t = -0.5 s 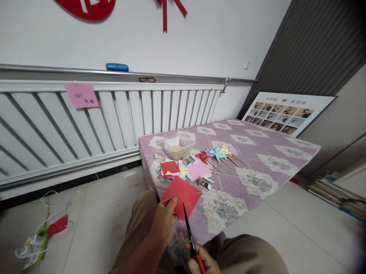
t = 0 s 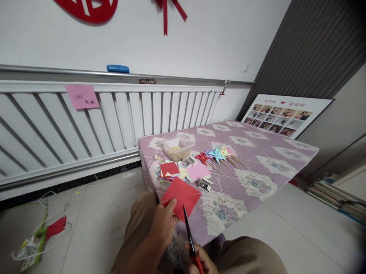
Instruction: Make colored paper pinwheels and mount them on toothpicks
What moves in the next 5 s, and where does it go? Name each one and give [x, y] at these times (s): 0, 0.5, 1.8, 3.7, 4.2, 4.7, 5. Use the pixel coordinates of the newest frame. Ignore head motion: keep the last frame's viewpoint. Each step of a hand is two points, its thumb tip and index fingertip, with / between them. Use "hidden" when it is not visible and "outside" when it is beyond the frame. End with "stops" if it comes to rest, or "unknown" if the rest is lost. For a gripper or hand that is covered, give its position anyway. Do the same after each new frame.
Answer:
red paper square: [181, 196] hidden [184, 206] [175, 199] [173, 200] [148, 193] [152, 194]
red-handled scissors: hidden [219, 232] [217, 229] hidden hidden [187, 230] [199, 203]

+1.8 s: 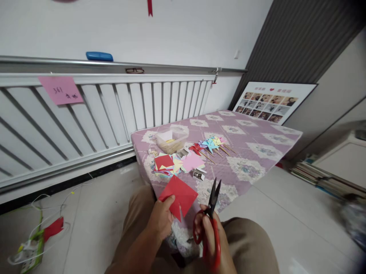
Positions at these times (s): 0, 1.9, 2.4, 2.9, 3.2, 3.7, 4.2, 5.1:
red paper square: [178, 196] [169, 190] [167, 191] [142, 187] [146, 188] [159, 188] [167, 193] [180, 192]
red-handled scissors: [209, 216] hidden hidden [182, 218] [193, 192] [203, 191] stops
left hand: [177, 195]/[177, 191] [167, 191]/[168, 186] [167, 194]/[168, 189] [141, 188]/[140, 184] [144, 188]/[143, 184] [156, 188]/[155, 185] [165, 192]/[166, 190] [168, 190]/[174, 191]

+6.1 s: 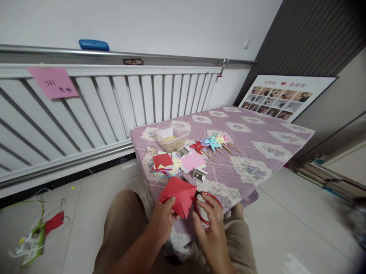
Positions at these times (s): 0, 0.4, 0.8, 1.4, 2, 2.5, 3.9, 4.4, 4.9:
red paper square: [178, 196] [183, 200] [186, 206] [181, 213] [180, 207] [178, 204] [178, 207] [181, 218] [182, 219]
left hand: [178, 196]/[177, 196] [182, 202]/[184, 198] [170, 201]/[185, 204] [181, 215]/[185, 212] [181, 208]/[182, 212] [179, 207]/[179, 212] [178, 211]/[180, 211] [176, 220]/[177, 222] [173, 221]/[171, 222]
right hand: [195, 211]/[196, 201] [192, 218]/[184, 212] [198, 222]/[188, 222] [192, 228]/[184, 231] [183, 219]/[181, 222] [184, 214]/[183, 221] [185, 216]/[184, 222] [190, 211]/[188, 199] [180, 223]/[177, 218]

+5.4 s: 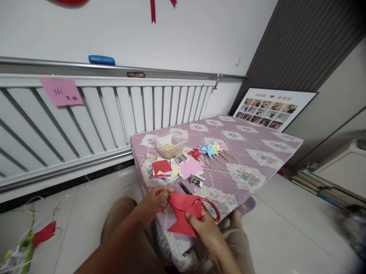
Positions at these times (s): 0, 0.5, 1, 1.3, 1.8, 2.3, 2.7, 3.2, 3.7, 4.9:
left hand: [173, 195]/[175, 196] [184, 211]/[186, 209] [184, 211]/[185, 212] [183, 210]/[184, 210] [183, 213]/[185, 210] [184, 215]/[186, 215] [183, 214]/[185, 216] [183, 216]/[183, 219] [181, 215]/[181, 220] [177, 216]/[175, 220]
right hand: [184, 211]/[184, 211] [183, 209]/[181, 209] [184, 210]/[181, 209] [189, 211]/[187, 202] [193, 235]/[185, 229] [189, 228]/[188, 234] [188, 221]/[191, 232] [187, 218]/[192, 230] [190, 216]/[193, 220] [181, 214]/[181, 222]

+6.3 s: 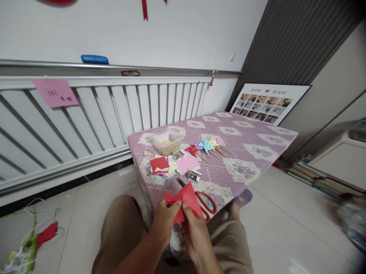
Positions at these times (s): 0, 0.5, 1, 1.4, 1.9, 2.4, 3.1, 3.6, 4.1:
red paper square: [184, 203] [180, 205] [182, 206] [183, 206] [183, 205] [183, 205] [184, 211] stops
left hand: [180, 201]/[181, 201] [178, 201]/[178, 203] [181, 205]/[181, 206] [182, 205]/[182, 207] [184, 206]/[183, 207] [183, 206]/[183, 208] [181, 209]/[181, 213] [178, 211]/[177, 215] [178, 208]/[178, 213]
right hand: [183, 203]/[183, 202] [193, 214]/[190, 211] [189, 217]/[185, 216] [187, 215]/[188, 220] [189, 209]/[193, 219] [188, 208]/[193, 218] [190, 206]/[189, 202] [184, 209]/[184, 209] [181, 207]/[181, 208]

